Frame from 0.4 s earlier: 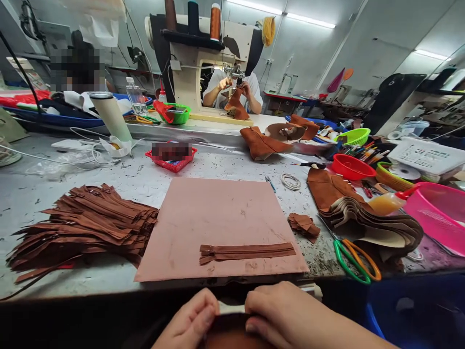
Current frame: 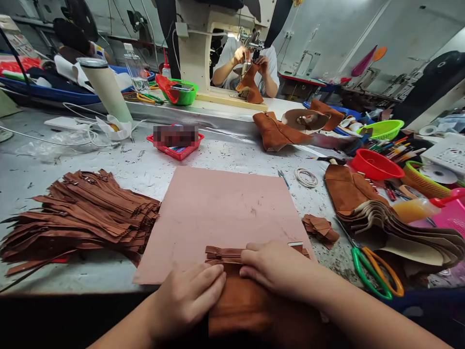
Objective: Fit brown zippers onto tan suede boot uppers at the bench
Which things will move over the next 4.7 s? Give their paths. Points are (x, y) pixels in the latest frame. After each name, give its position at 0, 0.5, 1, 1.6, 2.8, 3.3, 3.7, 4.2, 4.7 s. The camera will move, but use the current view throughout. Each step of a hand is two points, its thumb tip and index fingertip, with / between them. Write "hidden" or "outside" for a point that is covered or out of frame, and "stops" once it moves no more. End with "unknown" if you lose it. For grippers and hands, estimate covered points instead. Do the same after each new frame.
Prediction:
brown zipper: (254, 254) (255, 253) (255, 253) (252, 252) (249, 251) (249, 247) (252, 246) (250, 245) (275, 241)
tan suede boot upper: (251, 308) (238, 290) (237, 291) (245, 286) (273, 294) (276, 286) (283, 287) (285, 287) (295, 291)
left hand: (216, 293)/(228, 284) (208, 282)/(221, 272) (210, 282)/(221, 272) (223, 312)/(227, 267) (274, 323)/(266, 271) (275, 307)/(267, 269) (280, 317)/(279, 272) (284, 306)/(279, 274) (298, 272)/(294, 260)
right hand: (241, 274)/(243, 273) (240, 264)/(246, 272) (240, 264)/(246, 272) (245, 255)/(254, 268) (272, 253)/(278, 261) (280, 252)/(284, 260) (291, 260)/(302, 258) (298, 256)/(299, 245) (300, 257)/(298, 232)

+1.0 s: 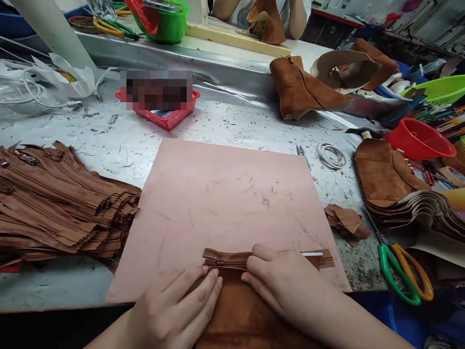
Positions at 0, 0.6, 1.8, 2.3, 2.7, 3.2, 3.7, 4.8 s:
brown zipper: (265, 259) (262, 258) (256, 254) (257, 251) (261, 250) (259, 248) (292, 244) (256, 255)
tan suede boot upper: (243, 315) (253, 310) (289, 314) (293, 305) (302, 306) (304, 304) (319, 315) (281, 314)
green and orange handled scissors: (396, 262) (396, 262) (396, 262) (396, 262) (396, 262) (396, 262) (396, 262) (371, 256)
left hand: (207, 308)/(221, 287) outside/(230, 283) outside/(278, 279) (293, 338)/(279, 276) (297, 346)/(293, 280) (305, 335)/(294, 283) (329, 296)/(317, 271) (304, 294)/(313, 273)
right hand: (245, 274)/(253, 281) (253, 263)/(263, 277) (287, 259)/(294, 268) (298, 258)/(302, 267) (314, 272)/(329, 269) (319, 261)/(323, 249) (321, 261)/(322, 232) (381, 267)/(383, 247)

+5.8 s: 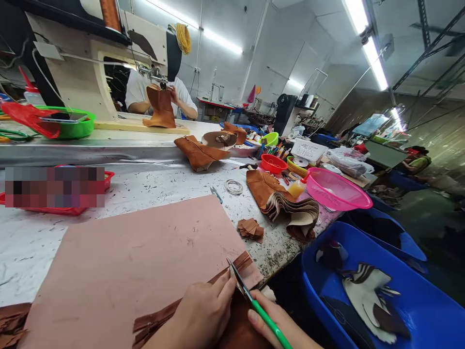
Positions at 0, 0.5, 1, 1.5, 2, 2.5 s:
brown zipper: (182, 304) (184, 299) (175, 303) (177, 310) (183, 311) (180, 327)
tan suede boot upper: (236, 328) (234, 313) (233, 307) (237, 314) (235, 326) (233, 328)
green and orange handled scissors: (286, 296) (282, 266) (281, 255) (286, 247) stops
left hand: (223, 296)/(238, 280) (218, 294)/(237, 276) (221, 281)/(223, 269) (229, 274)/(234, 277) (233, 276)/(238, 279) (235, 281)/(238, 285)

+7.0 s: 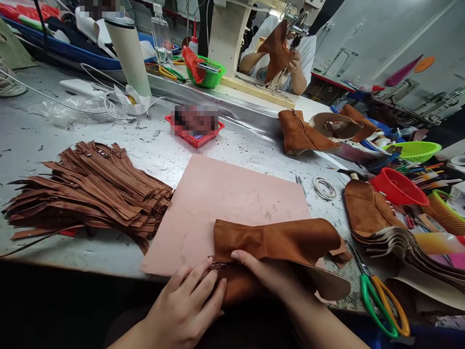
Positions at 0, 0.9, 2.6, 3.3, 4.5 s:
brown zipper: (231, 266) (235, 262) (260, 258) (253, 253) (241, 245)
tan suede boot upper: (272, 252) (272, 253) (270, 246) (265, 244) (255, 240)
left hand: (222, 304)/(227, 283) (222, 298)/(224, 281) (247, 289)/(257, 264) (250, 311)/(260, 263) (286, 313)/(285, 265)

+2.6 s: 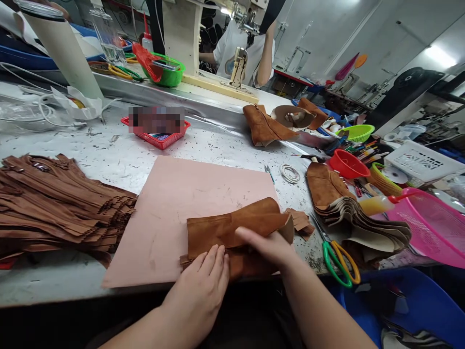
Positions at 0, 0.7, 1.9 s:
brown zipper: (231, 251) (224, 248) (212, 243)
tan suede boot upper: (240, 238) (234, 237) (226, 235)
left hand: (220, 283)/(229, 257) (225, 303)/(231, 256) (258, 296)/(256, 252)

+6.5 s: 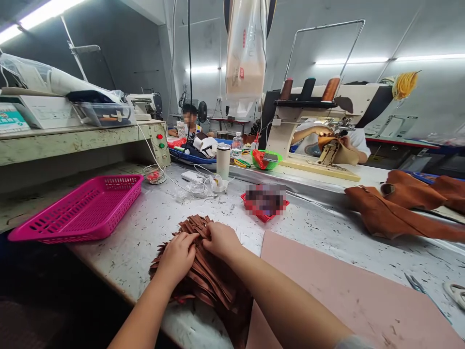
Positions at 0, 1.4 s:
left hand: (191, 243)/(199, 235) outside
right hand: (205, 240)/(207, 235) outside

